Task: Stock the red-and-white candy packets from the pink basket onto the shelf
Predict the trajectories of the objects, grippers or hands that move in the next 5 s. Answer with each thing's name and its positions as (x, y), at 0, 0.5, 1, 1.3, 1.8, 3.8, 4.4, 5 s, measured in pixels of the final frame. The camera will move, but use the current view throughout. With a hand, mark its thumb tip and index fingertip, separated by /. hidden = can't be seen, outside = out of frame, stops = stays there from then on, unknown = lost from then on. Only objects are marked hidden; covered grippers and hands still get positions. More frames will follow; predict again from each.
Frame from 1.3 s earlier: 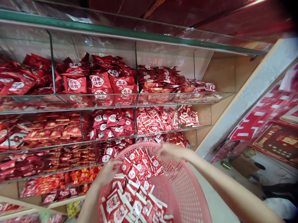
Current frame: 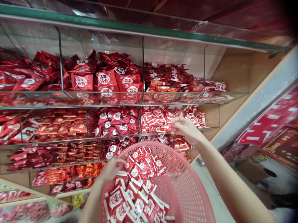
red-and-white candy packet: (175, 121) (138, 154) (128, 153) (129, 154) (129, 157) (135, 155) stops
right hand: (169, 125)/(170, 122) (138, 153)/(141, 151) (134, 155)/(137, 153) (135, 156)/(139, 153) (135, 158)/(139, 154) (159, 167)/(162, 168) (172, 118)/(167, 114) (168, 116)/(165, 107)

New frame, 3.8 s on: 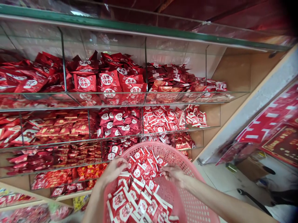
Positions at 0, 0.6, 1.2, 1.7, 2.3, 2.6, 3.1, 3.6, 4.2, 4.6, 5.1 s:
red-and-white candy packet: hidden hidden (171, 112) (155, 159) (131, 168) (128, 167) (129, 166) hidden hidden hidden hidden
right hand: (162, 167)/(164, 168) (173, 118)/(169, 114) (169, 116)/(166, 107) (154, 165)/(149, 150) (130, 173)/(126, 158) (127, 166)/(129, 168) (131, 165)/(131, 168) (164, 154)/(165, 154) (160, 153)/(161, 157) (168, 126)/(170, 130) (169, 122)/(170, 123)

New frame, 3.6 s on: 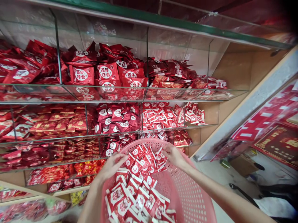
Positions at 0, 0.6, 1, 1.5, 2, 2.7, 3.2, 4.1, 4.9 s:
red-and-white candy packet: hidden hidden hidden (169, 119) (170, 133) (168, 145) (159, 152) hidden hidden
right hand: (162, 151)/(163, 150) (159, 150)/(159, 154) (167, 124)/(170, 127) (169, 120)/(169, 121) (172, 129)/(170, 128) (168, 140)/(161, 144) (158, 150)/(159, 150) (162, 140)/(164, 141) (184, 120)/(183, 121)

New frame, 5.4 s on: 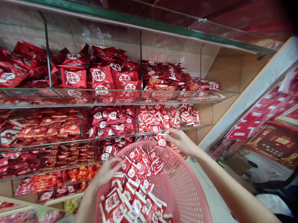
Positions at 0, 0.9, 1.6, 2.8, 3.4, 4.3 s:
red-and-white candy packet: (162, 141) (153, 152) (153, 154) (150, 156) (151, 156) hidden
red-and-white candy packet: hidden hidden hidden hidden (169, 122) (153, 150)
right hand: (164, 136)/(166, 139) (152, 152)/(152, 149) (153, 157)/(152, 149) (164, 127)/(168, 122) (168, 123)/(170, 124) (153, 149)/(156, 146)

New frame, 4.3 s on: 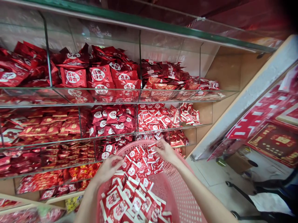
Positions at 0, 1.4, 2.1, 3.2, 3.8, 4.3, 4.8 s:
pink plastic basket: (154, 186) (152, 184) (152, 183) (153, 184) (153, 184) (151, 179) (150, 176)
red-and-white candy packet: hidden hidden (167, 119) (154, 146) (152, 151) stops
right hand: (153, 147)/(156, 145) (148, 154)/(149, 153) (171, 122)/(163, 119) (157, 147)/(158, 150) (155, 154)/(156, 153) (155, 152)/(159, 154) (168, 121)/(163, 123)

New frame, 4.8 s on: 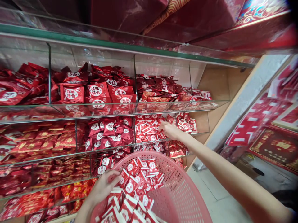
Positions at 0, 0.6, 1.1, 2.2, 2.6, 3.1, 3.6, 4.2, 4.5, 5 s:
pink plastic basket: (150, 193) (153, 197) (153, 200) (154, 201) (154, 202) (153, 200) (154, 200) (153, 197) (149, 194) (154, 203)
red-and-white candy packet: (161, 127) (169, 122) (152, 158) (145, 161) (145, 161) hidden hidden hidden hidden hidden
red-and-white candy packet: hidden hidden hidden hidden hidden hidden (153, 135) (159, 133) (161, 133) (146, 155)
right hand: (166, 131)/(161, 133) (168, 126)/(167, 127) (156, 157)/(158, 157) (148, 156)/(145, 157) (145, 158)/(145, 157) (144, 171)/(143, 163) (154, 135)/(155, 134) (161, 130)/(161, 131) (166, 134)/(168, 134) (148, 149)/(149, 151)

